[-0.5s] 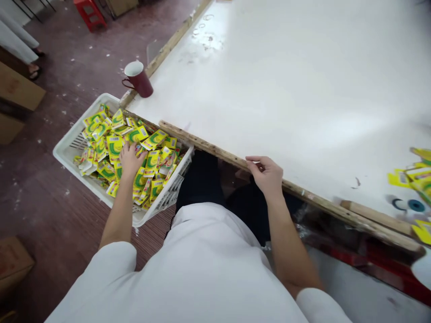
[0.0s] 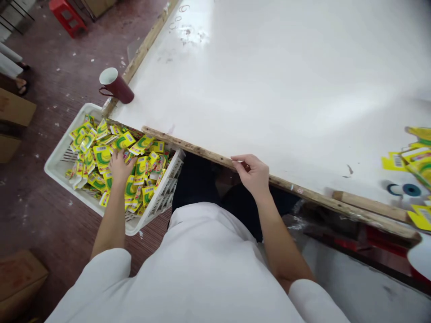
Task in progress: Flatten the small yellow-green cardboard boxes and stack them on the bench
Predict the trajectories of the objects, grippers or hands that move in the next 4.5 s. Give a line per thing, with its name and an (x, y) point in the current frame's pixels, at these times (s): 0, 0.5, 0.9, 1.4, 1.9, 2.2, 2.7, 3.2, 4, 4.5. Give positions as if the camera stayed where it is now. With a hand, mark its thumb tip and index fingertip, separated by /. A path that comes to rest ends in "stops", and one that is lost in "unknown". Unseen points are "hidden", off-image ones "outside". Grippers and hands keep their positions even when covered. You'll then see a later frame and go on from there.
white plastic crate of yellow-green boxes: (116, 168) (116, 168) (116, 168) (116, 168) (116, 168) (116, 168) (116, 168) (122, 177) (97, 161) (99, 157)
left hand: (136, 157)/(124, 149) (142, 159)/(136, 148) (123, 164)/(112, 160) (107, 151)/(95, 151) (116, 144)/(114, 139) (116, 139)/(106, 134) (119, 144)/(115, 138) (107, 209)/(98, 212) unknown
right hand: (235, 161)/(231, 160) (235, 163)/(231, 162) (234, 165)/(232, 163) (231, 163)/(233, 160) (230, 159)/(230, 159) (231, 158)/(229, 158) (231, 158)/(230, 158) (172, 185)/(164, 172) (143, 169)/(144, 165) (142, 165)/(143, 162)

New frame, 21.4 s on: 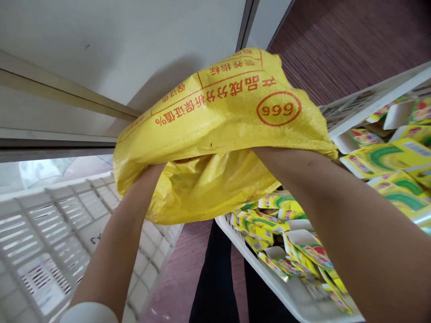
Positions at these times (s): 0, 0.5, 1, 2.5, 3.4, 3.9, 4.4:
stack of flat yellow-green cartons: hidden hidden (177, 128) outside outside hidden hidden
yellow woven sack with red print: (219, 135) (210, 137) (195, 140) hidden hidden (204, 168) (204, 168)

